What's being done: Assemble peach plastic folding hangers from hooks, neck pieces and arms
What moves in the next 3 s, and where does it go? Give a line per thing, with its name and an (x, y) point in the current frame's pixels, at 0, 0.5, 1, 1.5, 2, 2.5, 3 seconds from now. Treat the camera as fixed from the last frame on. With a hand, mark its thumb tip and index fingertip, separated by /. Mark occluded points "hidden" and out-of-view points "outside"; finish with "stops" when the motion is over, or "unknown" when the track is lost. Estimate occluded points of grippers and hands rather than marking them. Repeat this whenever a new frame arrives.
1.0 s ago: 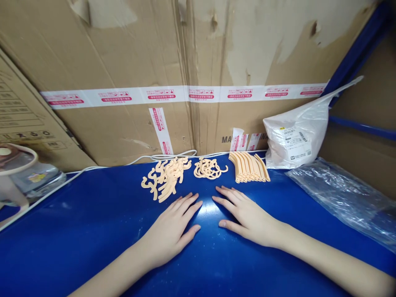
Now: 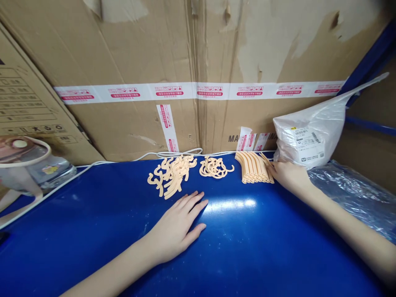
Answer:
peach curved hanger arm: (268, 165) (267, 161) (271, 147) (216, 219) (219, 208) (224, 219) (223, 219)
peach curved hanger arm: hidden (266, 163) (271, 149) (217, 225) (224, 225) (224, 229) (225, 230)
left hand: (205, 225)/(210, 202) (205, 225)/(209, 203) (204, 225)/(209, 202) (207, 235)/(213, 221) (201, 224)/(208, 210) (207, 233)/(215, 221) (209, 231)/(216, 217)
right hand: (269, 165)/(274, 171) (267, 169)/(273, 168) (281, 157)/(278, 149) (237, 228)/(216, 212) (238, 218)/(221, 205) (231, 231)/(223, 215) (232, 238)/(225, 218)

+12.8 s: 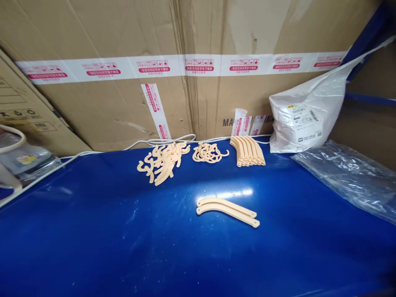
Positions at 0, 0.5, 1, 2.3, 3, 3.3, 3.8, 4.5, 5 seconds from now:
peach curved hanger arm: (228, 204) (224, 202) (225, 198) (220, 191) (220, 191) (220, 191) (220, 191) (220, 191) (218, 195)
peach curved hanger arm: (228, 211) (229, 211) (226, 203) (222, 196) (222, 196) (222, 196) (222, 196) (222, 197) (221, 202)

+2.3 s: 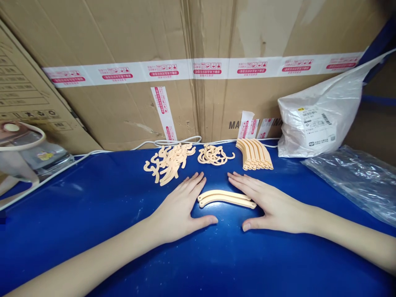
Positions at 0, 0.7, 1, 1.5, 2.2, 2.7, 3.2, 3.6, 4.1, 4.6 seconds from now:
peach curved hanger arm: (226, 194) (226, 194) (226, 194) (226, 194) (226, 194) (223, 198) (226, 208) stops
peach curved hanger arm: (228, 200) (228, 200) (228, 200) (228, 200) (227, 200) (226, 205) (227, 215) stops
right hand: (244, 231)/(230, 179) (243, 231)/(230, 180) (244, 230)/(229, 180) (242, 217)/(229, 183) (242, 206)/(233, 192) (236, 217)/(229, 203) (236, 196)/(228, 183) (217, 160)/(217, 159) (214, 160)/(218, 163) (213, 157)/(216, 157)

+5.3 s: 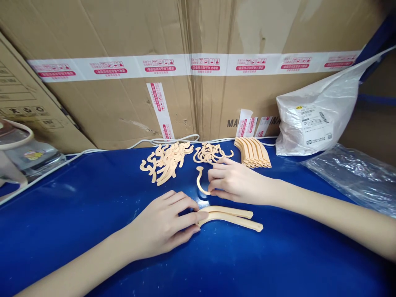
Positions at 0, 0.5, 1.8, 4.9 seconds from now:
peach hanger hook: (199, 183) (201, 187) (194, 190) (194, 190)
left hand: (198, 223)/(207, 218) (204, 241)/(215, 227) (208, 260)/(219, 232) unknown
right hand: (212, 193)/(213, 192) (213, 199)/(215, 199) (208, 199)/(203, 199) (213, 198)/(210, 200)

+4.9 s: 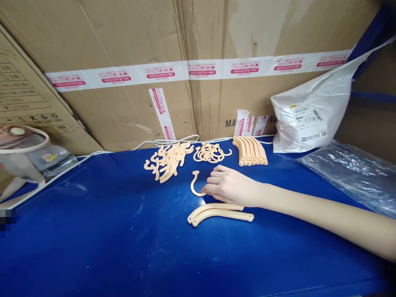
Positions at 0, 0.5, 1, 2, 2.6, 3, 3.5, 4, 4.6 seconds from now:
peach hanger neck piece: hidden hidden hidden hidden (163, 165) (185, 165) (216, 194) (228, 180) (225, 182)
right hand: (210, 192)/(208, 194) (211, 191)/(210, 194) (213, 190)/(210, 190) (234, 192)/(230, 193) (233, 190)/(229, 190) (234, 186)/(225, 173) (234, 191)/(226, 184) (242, 175)/(243, 179) (242, 177)/(241, 181)

